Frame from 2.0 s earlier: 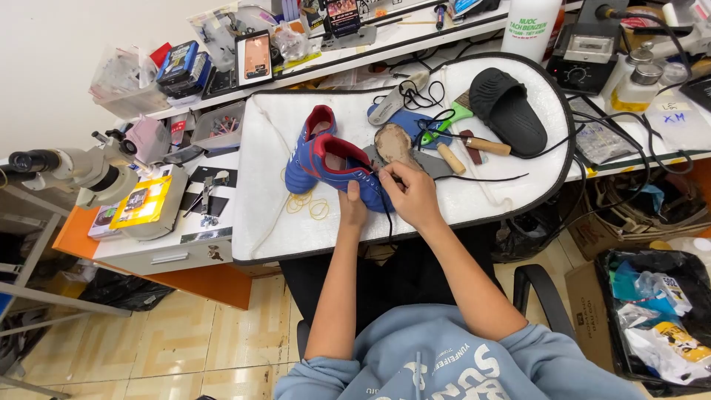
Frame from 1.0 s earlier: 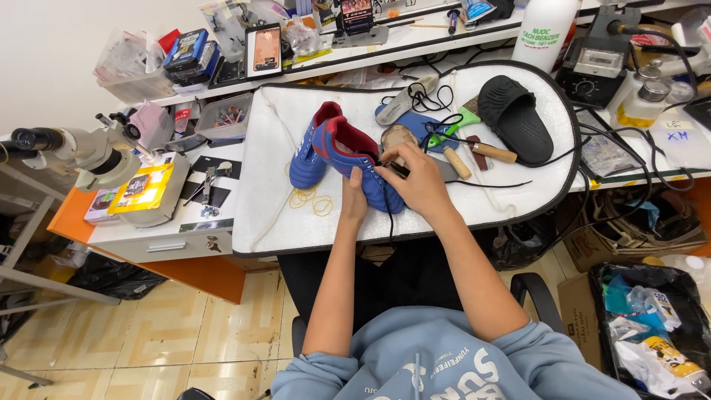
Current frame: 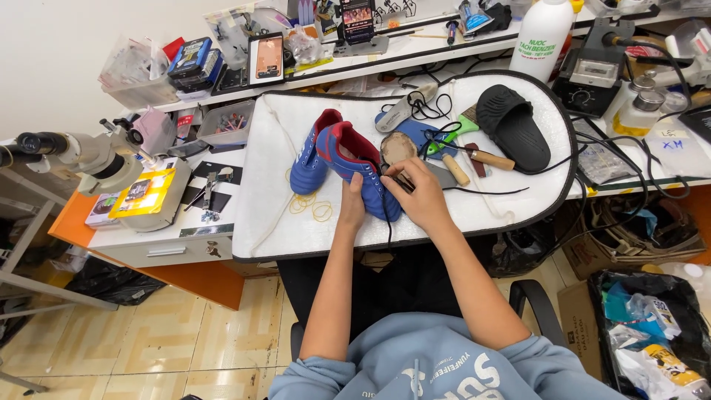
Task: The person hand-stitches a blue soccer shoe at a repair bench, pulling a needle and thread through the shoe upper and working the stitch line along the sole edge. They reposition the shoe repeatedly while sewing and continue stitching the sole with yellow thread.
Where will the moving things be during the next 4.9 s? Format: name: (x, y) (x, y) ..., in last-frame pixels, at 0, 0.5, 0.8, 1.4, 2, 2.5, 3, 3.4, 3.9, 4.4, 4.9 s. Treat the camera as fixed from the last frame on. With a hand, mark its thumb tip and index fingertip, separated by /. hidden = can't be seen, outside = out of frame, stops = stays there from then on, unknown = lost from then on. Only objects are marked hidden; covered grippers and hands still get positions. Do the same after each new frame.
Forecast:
blue soccer shoe with red lining: (357, 167) (357, 167) (361, 170) (331, 170) (340, 173) (340, 171) (341, 169) (339, 167) (348, 171) (344, 169) (350, 176)
black shoelace: (384, 196) (385, 197) (386, 196) (361, 191) (375, 194) (377, 195) (378, 200) (376, 201) (377, 204) (376, 215) (386, 213)
small dark metal hand tool: (403, 181) (401, 183) (407, 187) (375, 169) (389, 177) (390, 185) (389, 192) (385, 192) (391, 186) (386, 205) (399, 185)
left hand: (365, 166)/(357, 154) (366, 167)/(360, 154) (365, 169)/(362, 156) (313, 171)/(334, 152) (358, 165)/(348, 155) (363, 168)/(349, 156) (368, 167)/(355, 153) (357, 167)/(352, 155) (362, 174)/(353, 154) (360, 173)/(358, 155) (368, 177)/(357, 157)
right hand: (384, 180)/(388, 176) (385, 181)/(386, 181) (393, 186)/(390, 190) (359, 176)/(363, 174) (367, 173)/(373, 184) (370, 184)/(369, 191) (367, 193)/(366, 196) (365, 195)/(362, 196) (371, 180)/(371, 195) (364, 212)/(365, 221) (377, 176)/(381, 185)

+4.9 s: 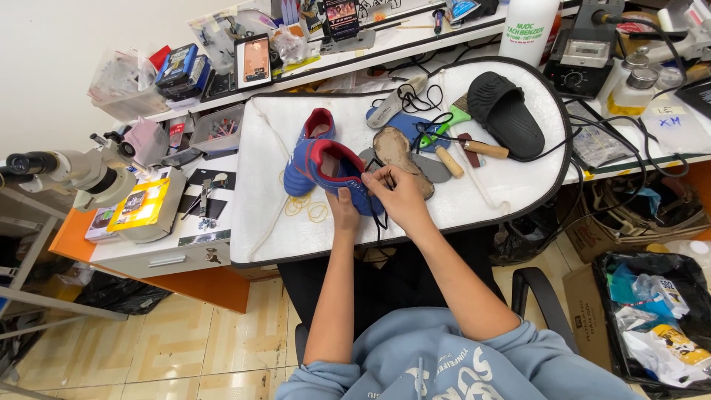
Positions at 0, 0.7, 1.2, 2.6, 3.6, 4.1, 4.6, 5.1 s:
blue soccer shoe with red lining: (340, 176) (339, 180) (336, 174) (340, 169) (326, 168) (327, 167) (329, 167) (339, 164)
black shoelace: (377, 211) (376, 210) (377, 212) (383, 210) (443, 161) (418, 155) (435, 151) (435, 151)
small dark metal hand tool: (388, 182) (392, 182) (388, 183) hidden (546, 155) (357, 176) (357, 170) (378, 158)
left hand: (357, 176)/(346, 157) (356, 191)/(344, 162) (341, 184)/(331, 159) (352, 171)/(340, 156) (302, 164)/(337, 156) (310, 159)/(325, 148) (349, 164)/(325, 151) (358, 164)/(335, 152)
right hand: (365, 175)/(370, 183) (368, 185)/(369, 184) (365, 190)/(362, 175) (390, 288)/(391, 302) (517, 150)/(509, 152) (361, 181)/(367, 167) (340, 172)/(345, 161) (368, 159)/(363, 156)

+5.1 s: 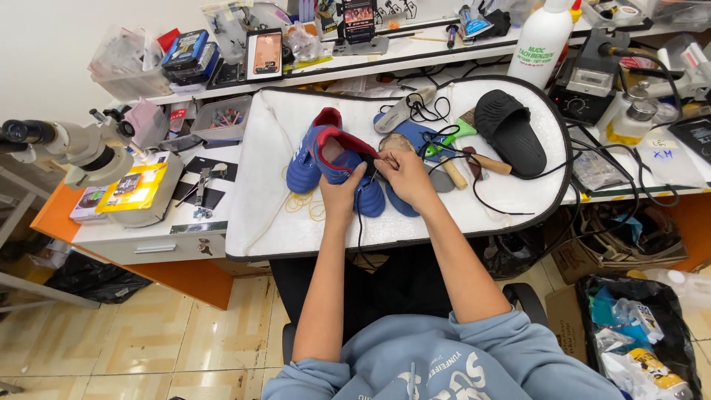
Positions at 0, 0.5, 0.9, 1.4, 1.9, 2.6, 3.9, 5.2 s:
blue soccer shoe with red lining: (348, 164) (350, 165) (337, 168) stops
black shoelace: (458, 158) (458, 158) (458, 158) (436, 164) (437, 164) (438, 164) (434, 160) (433, 155)
small dark metal hand tool: (389, 161) (392, 163) (382, 182) (379, 187) (375, 183) (372, 175) (372, 178) (373, 187)
left hand: (368, 166)/(345, 152) (375, 167)/(351, 149) (365, 164)/(329, 152) stops
right hand: (379, 162)/(374, 159) (376, 162)/(376, 160) (388, 179)/(377, 182) (369, 185)/(372, 186) (368, 180)/(373, 182) (368, 176)/(371, 181) (365, 178)/(371, 178) (364, 185)/(361, 174)

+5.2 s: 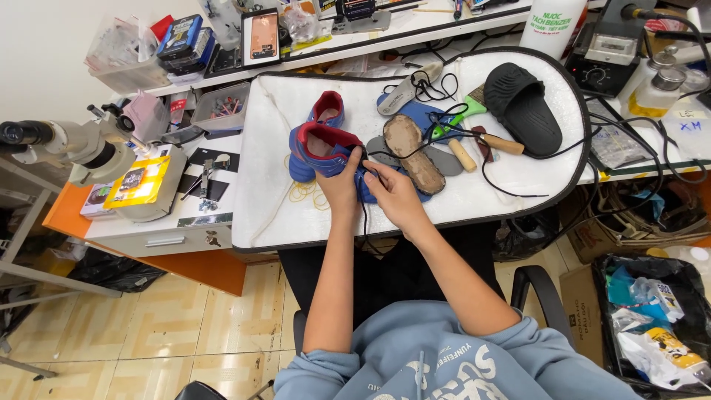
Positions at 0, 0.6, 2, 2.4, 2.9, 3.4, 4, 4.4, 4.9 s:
black shoelace: (439, 139) (437, 138) (429, 139) (432, 140) (431, 143) (423, 146) (421, 147) (407, 157) (396, 156)
right hand: (366, 174)/(363, 162) (363, 178)/(361, 166) (376, 172)/(364, 159) (359, 192)/(356, 177) (373, 179)/(361, 169) (387, 168)/(361, 165) (354, 167)/(359, 176) (361, 184)/(362, 187) (358, 174)/(359, 173)

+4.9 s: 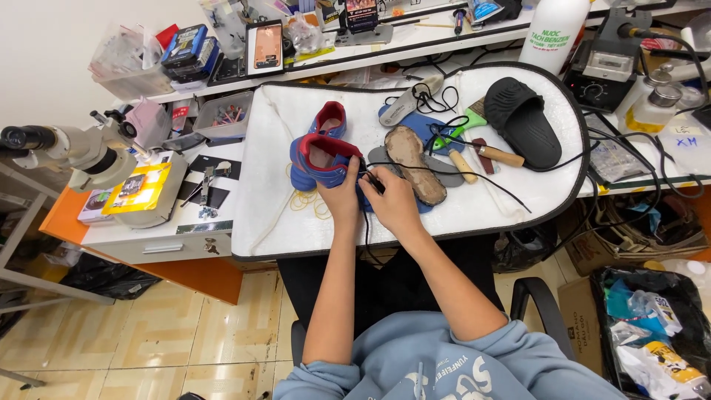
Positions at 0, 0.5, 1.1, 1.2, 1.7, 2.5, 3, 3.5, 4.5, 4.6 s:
black shoelace: (400, 166) (364, 202) (366, 207) (367, 212) (365, 220) (370, 216) (372, 242) (377, 261) stops
small dark metal hand tool: (374, 184) (380, 195) (379, 189) (377, 206) (381, 218) (381, 195) (376, 347) (411, 184) (383, 186) (383, 186)
left hand: (362, 159)/(328, 151) (364, 159)/(328, 152) (364, 159)/(329, 150) (365, 158)/(329, 150) (362, 157)/(326, 148) (364, 158)/(328, 150) (359, 155)/(335, 146) (346, 155)/(343, 151) (352, 155)/(334, 147) (353, 155)/(332, 147)
right hand: (362, 182)/(363, 181) (362, 194)/(368, 198) (364, 189)/(365, 190) (359, 218)/(362, 216) (367, 225)/(375, 230) (365, 197)/(367, 192) (387, 375)/(381, 370) (395, 179)/(395, 177) (377, 182)/(372, 173) (378, 181)/(373, 172)

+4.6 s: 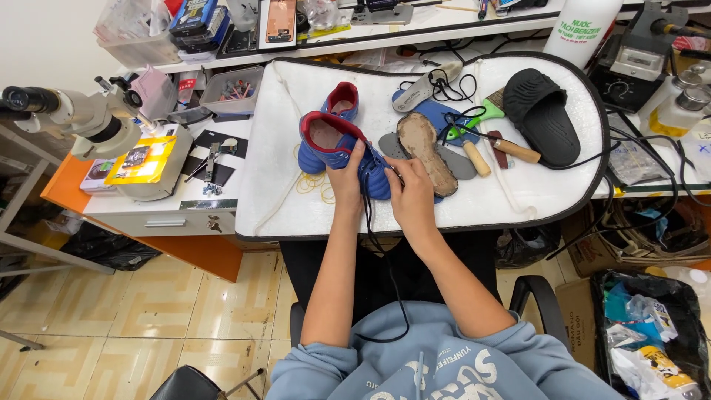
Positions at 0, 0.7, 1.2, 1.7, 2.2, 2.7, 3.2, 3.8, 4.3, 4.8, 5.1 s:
black shoelace: (380, 247) (378, 246) (378, 247) (378, 247) (378, 247) (377, 247) (377, 248) (375, 242) (373, 240) (376, 234) (375, 233)
small dark metal hand tool: (394, 173) (389, 190) (400, 174) (401, 171) (402, 169) (380, 159) (383, 160) (393, 162) (389, 162) (415, 162) (389, 165)
right hand: (389, 168)/(385, 158) (386, 167)/(389, 164) (394, 169)/(393, 151) (390, 164)/(379, 155) (400, 165)/(396, 152) (392, 165)/(382, 161) (394, 161)/(382, 156) (400, 167)/(394, 157) (394, 162)/(384, 156) (416, 166)/(414, 154) (393, 169)/(385, 160)

